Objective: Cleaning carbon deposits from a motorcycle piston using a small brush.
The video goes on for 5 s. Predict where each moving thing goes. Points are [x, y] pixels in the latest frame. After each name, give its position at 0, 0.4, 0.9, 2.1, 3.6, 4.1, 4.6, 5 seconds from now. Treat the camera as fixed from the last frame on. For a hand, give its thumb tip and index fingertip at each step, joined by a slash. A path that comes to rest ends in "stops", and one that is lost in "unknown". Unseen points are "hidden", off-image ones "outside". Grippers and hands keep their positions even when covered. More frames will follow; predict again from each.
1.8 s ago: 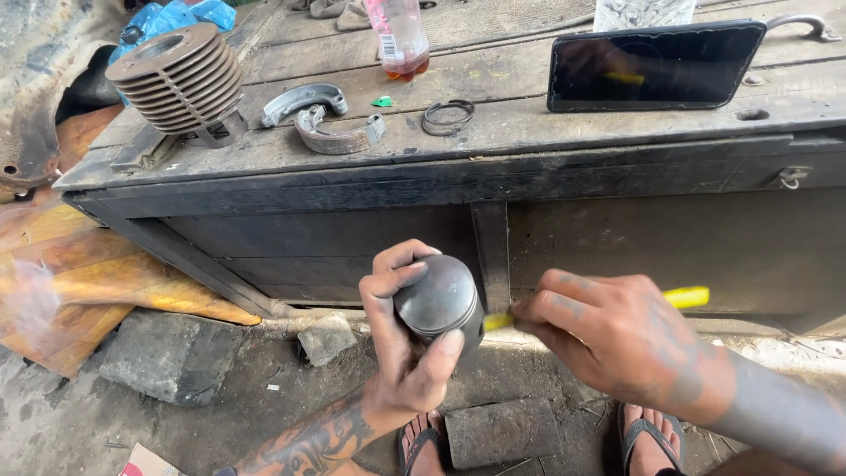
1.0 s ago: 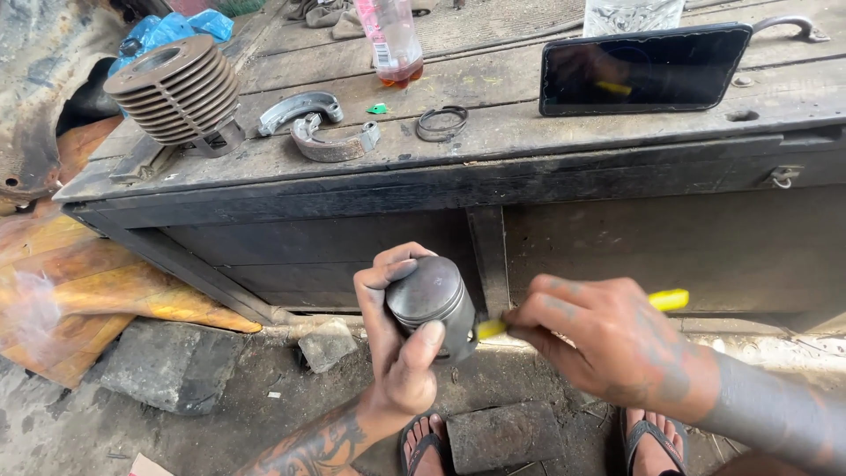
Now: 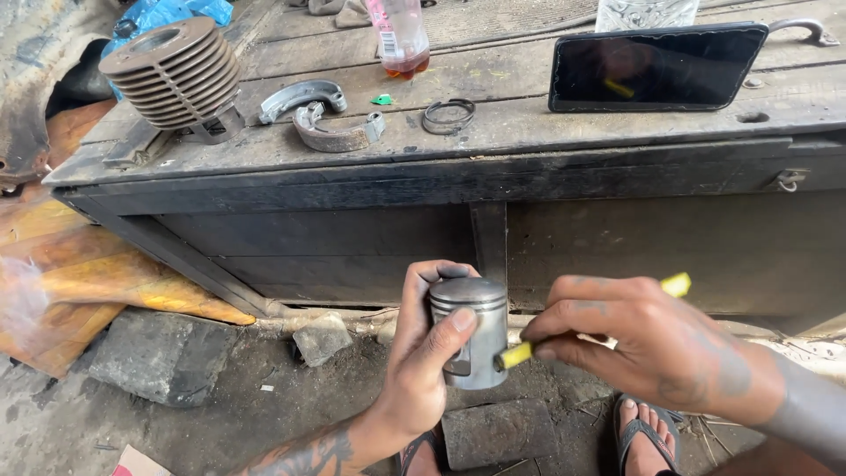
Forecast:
metal motorcycle piston: [472, 332] [462, 306] [492, 301] [438, 336] [379, 341] [475, 386] [485, 369] [443, 321]
small yellow wire brush: [592, 321] [589, 312] [634, 274] [623, 314] [574, 282] [562, 340] [559, 319] [605, 306]
left hand: [459, 314]/[464, 274] [439, 281]/[457, 269] [496, 333]/[479, 266] [421, 374]/[441, 275] [429, 388]/[364, 390] [486, 445]/[455, 445] [508, 448]/[462, 286] [475, 383]/[437, 263]
right hand: [551, 352]/[535, 343] [535, 341]/[519, 323] [568, 313]/[554, 301] [593, 319]/[583, 299] [554, 289]/[559, 286] [534, 363]/[517, 345] [533, 335]/[513, 332] [585, 317]/[554, 277]

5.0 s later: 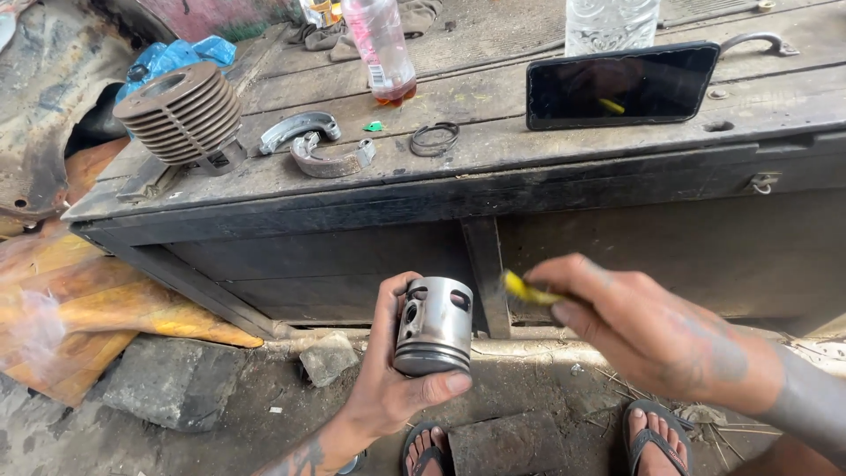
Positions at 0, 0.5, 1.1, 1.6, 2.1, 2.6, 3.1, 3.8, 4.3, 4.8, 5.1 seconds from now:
metal motorcycle piston: [434, 328] [426, 322] [392, 314] [374, 322] [360, 319] [390, 331] [404, 341] [393, 327] [386, 386] [424, 408] [405, 404]
small yellow wire brush: [582, 307] [570, 315] [561, 322] [563, 343] [534, 354] [528, 347] [534, 338] [530, 344] [599, 317] [560, 364] [605, 277]
left hand: [463, 384]/[428, 275] [449, 365]/[425, 266] [423, 372]/[389, 256] [402, 383]/[361, 263] [377, 381]/[350, 259] [411, 393]/[397, 269] [426, 396]/[402, 275] [402, 386]/[399, 266] [418, 447]/[376, 319] [444, 462]/[408, 375] [439, 463]/[376, 390]
right hand: [564, 317]/[533, 282] [550, 332]/[502, 289] [547, 336]/[491, 294] [548, 354]/[491, 313] [525, 367]/[469, 322] [513, 353]/[468, 312] [514, 337]/[478, 296] [519, 352]/[471, 306] [561, 336]/[521, 302] [553, 391]/[505, 365] [574, 317]/[543, 299]

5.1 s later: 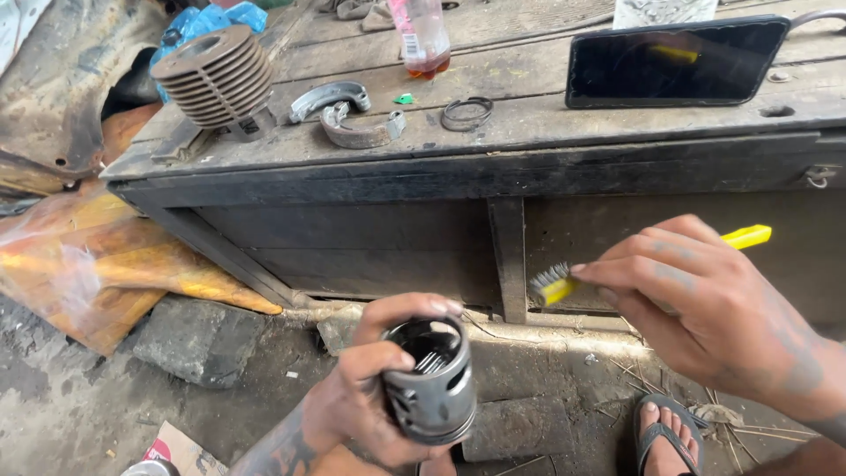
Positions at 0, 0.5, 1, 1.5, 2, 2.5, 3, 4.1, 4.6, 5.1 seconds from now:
metal motorcycle piston: [431, 378] [454, 349] [458, 341] [452, 331] [465, 339] [469, 340] [477, 348] [466, 342] [467, 341] [461, 331]
small yellow wire brush: [652, 263] [589, 313] [639, 260] [576, 340] [601, 311] [586, 345] [608, 320] [576, 346] [594, 307] [608, 289]
left hand: [461, 439]/[405, 361] [468, 399]/[441, 327] [469, 398]/[455, 288] [467, 393]/[463, 277] [472, 408]/[483, 280] [481, 405]/[492, 288] [487, 414]/[502, 299] [471, 404]/[487, 288] [472, 407]/[489, 291] [470, 397]/[484, 283]
right hand: [612, 303]/[580, 283] [572, 343]/[533, 336] [589, 289]/[568, 274] [559, 350]/[512, 330] [569, 335]/[530, 306] [559, 356]/[515, 335] [569, 363]/[521, 337] [552, 362]/[508, 339] [557, 350]/[514, 333] [560, 334]/[520, 312]

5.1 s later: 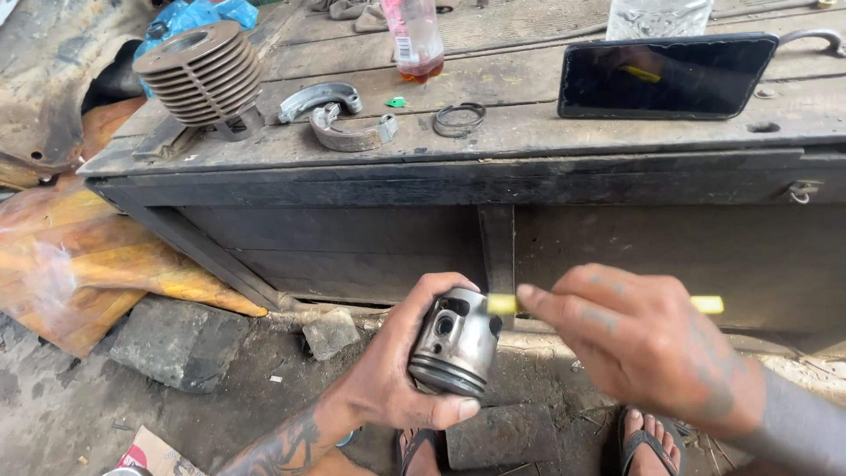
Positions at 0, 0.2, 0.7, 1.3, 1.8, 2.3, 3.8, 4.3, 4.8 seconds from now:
metal motorcycle piston: [456, 344] [461, 350] [463, 346] [477, 337] [457, 289] [458, 322] [490, 317] [485, 314] [488, 322]
small yellow wire brush: [604, 304] [602, 302] [631, 257] [552, 305] [560, 312] [551, 258] [570, 270] [582, 254] [573, 279]
left hand: [464, 412]/[479, 295] [469, 420]/[485, 302] [477, 407]/[484, 287] [491, 395]/[478, 268] [458, 345]/[451, 245] [425, 289]/[463, 263] [463, 295]/[486, 236] [465, 301]/[479, 235] [474, 310]/[481, 238]
right hand: [555, 349]/[516, 325] [558, 354]/[518, 339] [581, 266]/[565, 251] [526, 310]/[509, 296] [543, 283]/[532, 276] [539, 256]/[536, 280] [514, 327]/[544, 300] [518, 325]/[551, 290] [519, 326]/[549, 293]

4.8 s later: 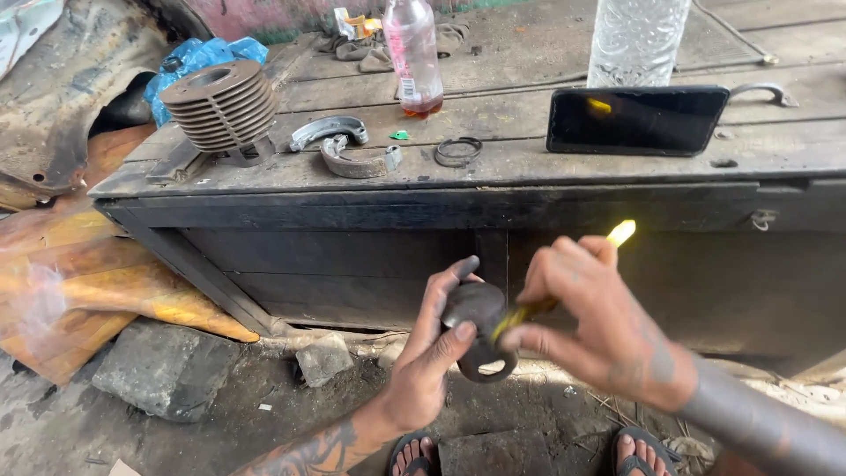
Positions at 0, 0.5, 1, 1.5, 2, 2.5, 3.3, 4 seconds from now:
small yellow wire brush: [556, 291] [554, 278] [561, 275] [550, 302] [559, 270] [555, 291] [556, 271] [559, 292]
left hand: [467, 318]/[473, 254] [464, 315]/[474, 257] [461, 317]/[474, 260] [468, 320]/[475, 258] [450, 317]/[470, 257] [446, 318]/[474, 263] [440, 321]/[471, 262] [450, 321]/[472, 265]

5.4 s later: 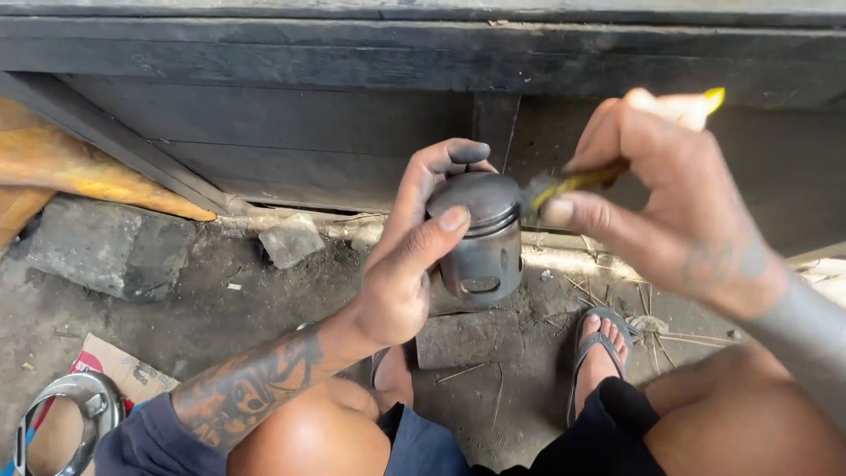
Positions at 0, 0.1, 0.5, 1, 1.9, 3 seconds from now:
metal motorcycle piston: [477, 238] [481, 244] [476, 239] [472, 228] [475, 228] [522, 318]
small yellow wire brush: [619, 163] [588, 217] [601, 201] [611, 154] [594, 200] [777, 167]
left hand: [457, 226]/[484, 152] [459, 230]/[484, 155] [462, 231]/[481, 153] [460, 219]/[477, 151] [458, 219]/[468, 152] [487, 249]/[548, 222]
right hand: [539, 245]/[581, 208] [524, 272]/[566, 232] [531, 251]/[576, 210] [517, 251]/[558, 209] [515, 253]/[561, 202] [802, 151]/[754, 185]

